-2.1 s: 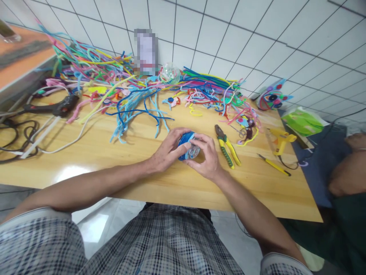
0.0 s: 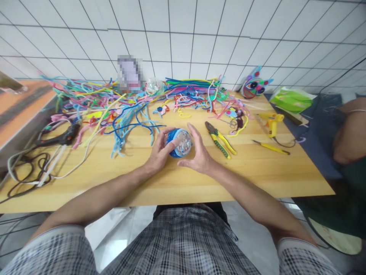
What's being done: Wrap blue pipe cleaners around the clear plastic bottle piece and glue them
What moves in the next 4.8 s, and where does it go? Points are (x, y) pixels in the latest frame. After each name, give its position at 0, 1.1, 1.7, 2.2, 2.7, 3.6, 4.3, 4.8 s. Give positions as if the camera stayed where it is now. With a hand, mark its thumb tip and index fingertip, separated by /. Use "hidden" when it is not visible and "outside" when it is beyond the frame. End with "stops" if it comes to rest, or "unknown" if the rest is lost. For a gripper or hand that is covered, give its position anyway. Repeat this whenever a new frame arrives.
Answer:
left hand: (177, 141)/(175, 131) (184, 147)/(183, 136) (181, 146)/(179, 132) (182, 148)/(178, 133) (182, 147)/(179, 132) (180, 144)/(177, 132) (179, 146)/(178, 131) (177, 142)/(175, 133)
right hand: (174, 165)/(187, 125) (179, 160)/(186, 134) (176, 158)/(181, 130) (175, 156)/(180, 130) (176, 156)/(181, 130) (178, 158)/(182, 130) (178, 156)/(179, 130) (176, 157)/(177, 132)

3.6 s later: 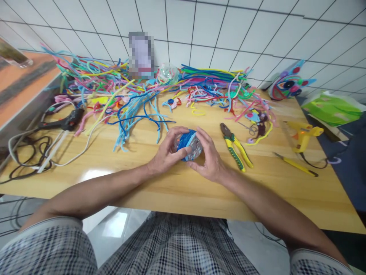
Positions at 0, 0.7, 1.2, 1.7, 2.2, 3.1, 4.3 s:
left hand: (190, 149)/(188, 132) (189, 151)/(189, 132) (188, 147)/(186, 133) (187, 148)/(186, 134) (193, 155)/(186, 131) (189, 151)/(183, 127) (193, 152)/(186, 127)
right hand: (186, 162)/(195, 133) (185, 160)/(192, 133) (184, 161)/(190, 135) (184, 161)/(190, 137) (184, 166)/(195, 134) (204, 150)/(212, 122) outside

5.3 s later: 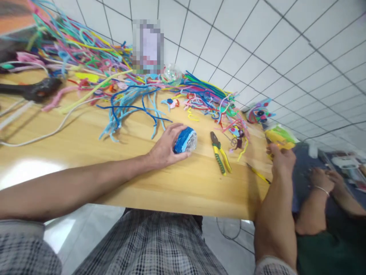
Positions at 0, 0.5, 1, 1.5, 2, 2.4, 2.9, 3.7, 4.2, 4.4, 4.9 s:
yellow hot glue gun: (278, 140) (224, 143) (219, 149) stops
right hand: (272, 140)/(273, 145) (218, 151)/(215, 152) (214, 155)/(213, 155) (212, 157)/(211, 152) (213, 156)/(212, 152) (212, 156)/(211, 152) stops

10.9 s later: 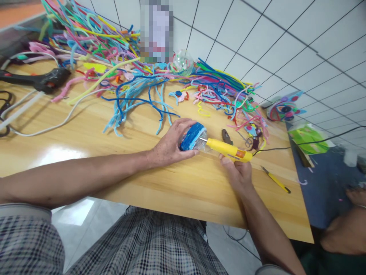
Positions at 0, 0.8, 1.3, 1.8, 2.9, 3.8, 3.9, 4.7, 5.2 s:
clear plastic bottle piece wrapped in blue pipe cleaners: (194, 137) (193, 138) (192, 138) (191, 138) (195, 141) (170, 96) (171, 96) (185, 106) (199, 139)
yellow hot glue gun: (229, 150) (229, 150) (341, 136) (291, 150) (295, 154) stops
light blue pipe cleaner: (164, 102) (164, 102) (164, 102) (164, 102) (164, 102) (171, 117) (176, 120) (342, 122) (261, 132)
left hand: (195, 152)/(198, 123) (195, 151)/(197, 123) (194, 149)/(195, 123) (193, 148)/(194, 123) (199, 158)/(201, 126) (175, 95)/(167, 81) (176, 96)/(168, 81) (193, 121)/(186, 86) (200, 153)/(204, 126)
right hand: (222, 156)/(221, 159) (222, 155)/(220, 157) (319, 138)/(308, 139) (283, 148)/(284, 149) (227, 119)/(224, 118) (182, 130)/(181, 133) (195, 136)/(194, 139) (322, 125)/(318, 126) (234, 135)/(233, 131)

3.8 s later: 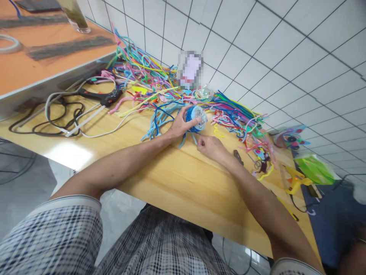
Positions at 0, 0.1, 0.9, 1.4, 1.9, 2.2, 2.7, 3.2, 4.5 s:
clear plastic bottle piece wrapped in blue pipe cleaners: (196, 118) (196, 119) (211, 130) (217, 157) (220, 160) (225, 156) (221, 154) (217, 153) (220, 159)
light blue pipe cleaner: (193, 134) (197, 138) (335, 161) (271, 159) (282, 156) (320, 171) (322, 180) (278, 151) (274, 151)
left hand: (202, 120)/(194, 107) (202, 120)/(194, 107) (216, 142)/(213, 115) (216, 168)/(222, 146) (220, 169)/(226, 152) (224, 168)/(223, 166) (219, 168)/(219, 168) (220, 163)/(222, 143) (220, 163)/(225, 152)
right hand: (200, 146)/(200, 149) (211, 153)/(211, 155) (321, 161)/(318, 160) (249, 159)/(248, 155) (239, 163)/(237, 161) (234, 167)/(229, 165) (230, 165)/(227, 165) (237, 158)/(236, 157) (227, 157)/(227, 155)

